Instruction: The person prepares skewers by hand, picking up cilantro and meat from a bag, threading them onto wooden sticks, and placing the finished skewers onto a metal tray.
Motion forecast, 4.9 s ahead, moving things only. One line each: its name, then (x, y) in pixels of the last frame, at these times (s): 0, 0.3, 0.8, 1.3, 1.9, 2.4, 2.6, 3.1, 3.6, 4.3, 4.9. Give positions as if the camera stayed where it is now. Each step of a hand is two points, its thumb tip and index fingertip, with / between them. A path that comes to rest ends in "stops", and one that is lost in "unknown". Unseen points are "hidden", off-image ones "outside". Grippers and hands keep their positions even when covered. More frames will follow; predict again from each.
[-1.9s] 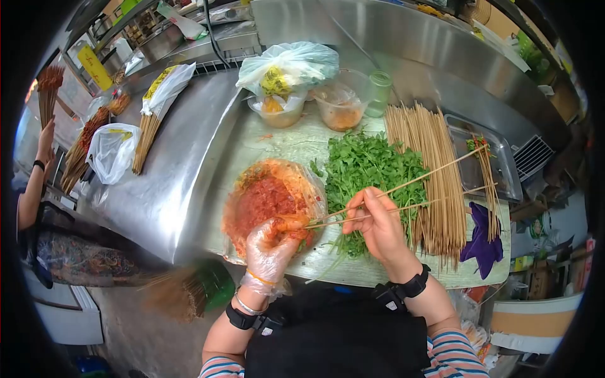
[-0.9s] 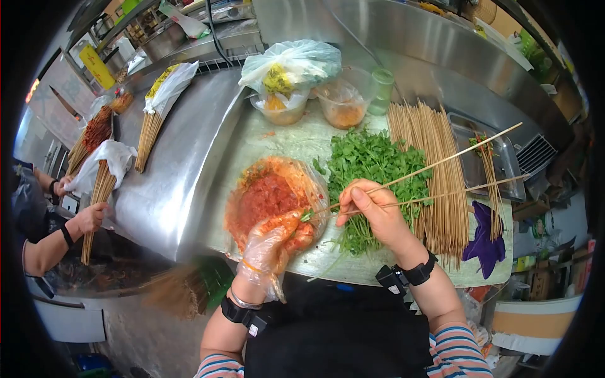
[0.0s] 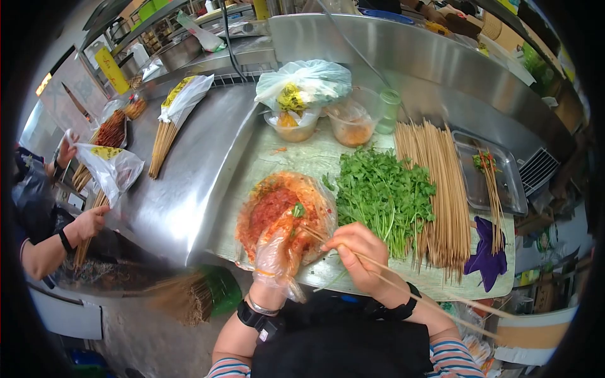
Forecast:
pair of wooden skewers: (402, 283) (401, 288) (366, 312) (345, 261) (503, 190) hidden hidden hidden hidden hidden hidden
meat and cilantro bundle: (297, 214) (293, 212) (291, 214) (265, 206) (495, 154) hidden hidden hidden hidden hidden hidden
cilantro sprig: hidden hidden hidden hidden hidden hidden hidden (405, 193) (418, 183) (416, 173) (369, 218)
left hand: (284, 225)/(288, 214) (284, 225)/(285, 211) (281, 225)/(282, 213) (261, 214)/(262, 202) (266, 222)/(261, 203) (272, 222)/(267, 203) (271, 223)/(268, 206) (268, 225)/(267, 210) (267, 227)/(265, 212) (265, 227)/(262, 213) (299, 234)/(303, 224)
right hand: (340, 247)/(332, 244) (325, 246)/(319, 240) (302, 250)/(302, 242) (323, 257)/(321, 248) (514, 193)/(509, 187) (451, 189)/(449, 187) (398, 207)/(403, 207) (401, 195)/(402, 193) (422, 181)/(416, 182) (427, 185)/(420, 182) (372, 225)/(367, 218)

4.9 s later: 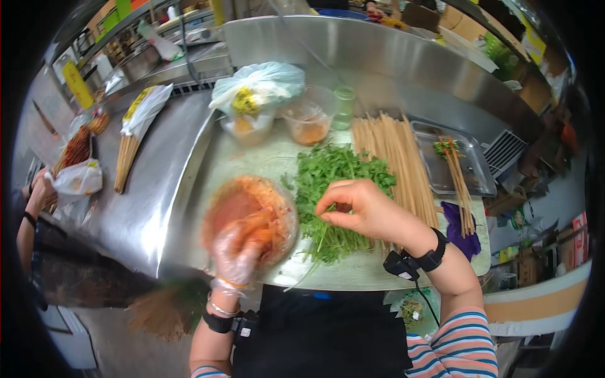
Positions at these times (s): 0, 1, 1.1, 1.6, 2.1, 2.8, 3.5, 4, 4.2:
cilantro sprig: (323, 212) (282, 238) (280, 234) (292, 263) (313, 251) (313, 255) (313, 249) (262, 241) (264, 237)
piece of marinated meat: hidden hidden hidden hidden hidden hidden (220, 210) (246, 236) (256, 237)
left hand: (259, 235)/(261, 224) (266, 241)/(268, 234) (264, 239)/(268, 233) (276, 268)/(276, 262) (244, 206)/(244, 203) (196, 215)/(196, 211) (223, 213)/(226, 207) (251, 236)/(257, 225) (262, 244)/(264, 230)
right hand: (327, 218)/(322, 212) (295, 242)/(280, 225) (290, 246)/(280, 226) (300, 265)/(298, 259) (317, 255)/(317, 250) (320, 258)/(320, 251) (319, 251)/(319, 245) (274, 241)/(274, 237) (275, 237)/(273, 232)

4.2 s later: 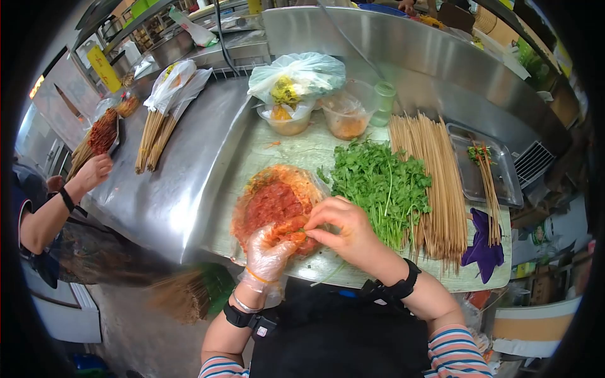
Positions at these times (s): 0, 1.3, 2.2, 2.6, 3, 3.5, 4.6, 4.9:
pair of wooden skewers: hidden hidden (421, 200) (405, 194) (406, 190) (411, 196) (404, 246) (392, 270)
cilantro sprig: (301, 231) (306, 217) (298, 208) (311, 220) (300, 220) (306, 215) (294, 198) (293, 198)
piece of marinated meat: (291, 230) (295, 219) (285, 216) (298, 225) (290, 221) (291, 221) (285, 212) (284, 211)
left hand: (297, 237)/(300, 223) (290, 223)/(291, 213) (281, 218)/(281, 202) (289, 227)/(292, 215) (292, 231)/(297, 212) (290, 226)/(291, 207) (278, 220)/(276, 203) (279, 220)/(275, 203)
right hand: (313, 231)/(312, 226) (454, 183)/(454, 189) (374, 220)/(360, 223) (383, 183)/(365, 192) (384, 183)/(366, 197) (380, 188)/(363, 201) (358, 225)/(342, 225) (338, 243)/(331, 237)

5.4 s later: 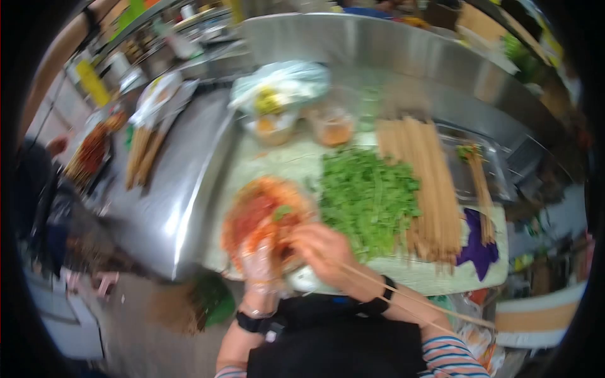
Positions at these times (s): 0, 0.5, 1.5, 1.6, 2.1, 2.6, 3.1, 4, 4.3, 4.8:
pair of wooden skewers: (388, 291) (488, 198) hidden hidden hidden hidden hidden hidden hidden hidden
cilantro sprig: (282, 213) (461, 120) hidden hidden hidden hidden hidden hidden hidden hidden
cilantro sprig: hidden hidden hidden hidden hidden (416, 207) (404, 175) (327, 242) (318, 236) (321, 261)
piece of marinated meat: (278, 227) (453, 123) hidden hidden hidden hidden hidden hidden hidden hidden
left hand: (268, 237)/(264, 223) (246, 227)/(236, 209) (250, 227)/(246, 213) (251, 230)/(247, 215) (253, 229)/(250, 214) (252, 231)/(249, 218) (259, 235)/(255, 220) (308, 239)/(311, 230) (304, 237)/(306, 228) (301, 268)/(303, 260)
right hand: (296, 248)/(295, 237) (487, 187)/(481, 176) (375, 177)/(378, 177) (391, 163)/(390, 166) (392, 215)/(397, 220) (419, 218)/(420, 220) (414, 194)/(419, 198) (331, 252)/(338, 239) (329, 242)/(329, 231) (333, 259)/(333, 253)

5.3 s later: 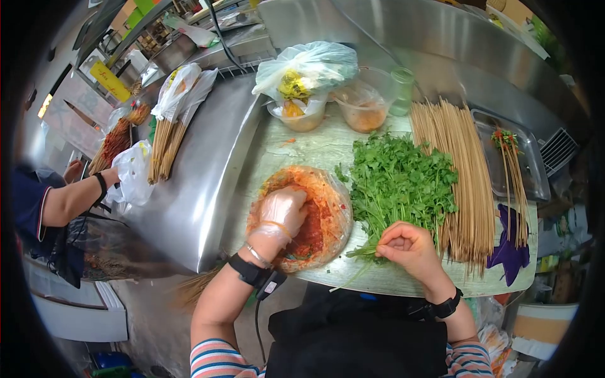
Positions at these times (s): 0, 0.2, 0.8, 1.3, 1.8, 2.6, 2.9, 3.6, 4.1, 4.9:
pair of wooden skewers: hidden hidden hidden hidden hidden hidden hidden hidden (495, 194) (402, 220)
cilantro sprig: (365, 252) (372, 250) (366, 258) (362, 259) (369, 257) (314, 262) (310, 246) (310, 232) (308, 231) (305, 227)
piece of marinated meat: hidden hidden (266, 217) (276, 216) (272, 212) (289, 221) (300, 234) (312, 234) (309, 233) (306, 230)
left hand: (307, 207)/(303, 201) (306, 206)/(300, 201) (270, 220)/(275, 218) (278, 223)/(285, 210) (278, 212)/(281, 211) (292, 221)/(299, 216) (308, 239)/(311, 225) (303, 231)/(304, 217) (300, 227)/(299, 215) (292, 228)/(292, 209)
right hand: (381, 249)/(383, 244) (389, 247)/(391, 242) (384, 254)/(386, 247) (381, 255)/(383, 249) (388, 252)/(390, 245) (336, 260)/(335, 253) (322, 236)/(324, 230) (474, 182)/(480, 181) (482, 180)/(484, 176) (389, 224)/(381, 221)

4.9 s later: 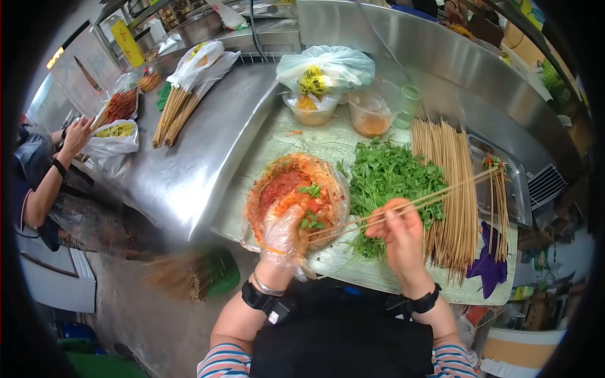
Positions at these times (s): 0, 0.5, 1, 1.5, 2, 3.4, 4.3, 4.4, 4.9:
pair of wooden skewers: (402, 208) (424, 195) (424, 200) (431, 199) (431, 219) (411, 234) hidden hidden hidden
cilantro sprig: (311, 206) (325, 226) (322, 228) (318, 230) (310, 216) (326, 191) hidden hidden hidden
cilantro sprig: hidden hidden hidden hidden hidden hidden hidden (425, 198) (447, 194)
piece of marinated meat: (311, 209) (324, 225) (319, 223) (326, 226) (312, 214) (325, 186) hidden hidden hidden
left hand: (299, 205)/(300, 187) (316, 223)/(321, 210) (316, 223)/(318, 205) (316, 216)/(327, 209) (300, 203)/(308, 193) (262, 183)/(264, 169) (287, 198)/(287, 183) (287, 198)/(287, 183) (286, 204)/(288, 192)
right hand: (391, 211)/(383, 207) (404, 184)/(387, 191) (399, 190)/(384, 200) (392, 193)/(378, 202) (403, 205)/(384, 211) (404, 235)/(399, 230) (437, 193)/(436, 192) (418, 200)/(420, 199) (449, 181)/(447, 177)

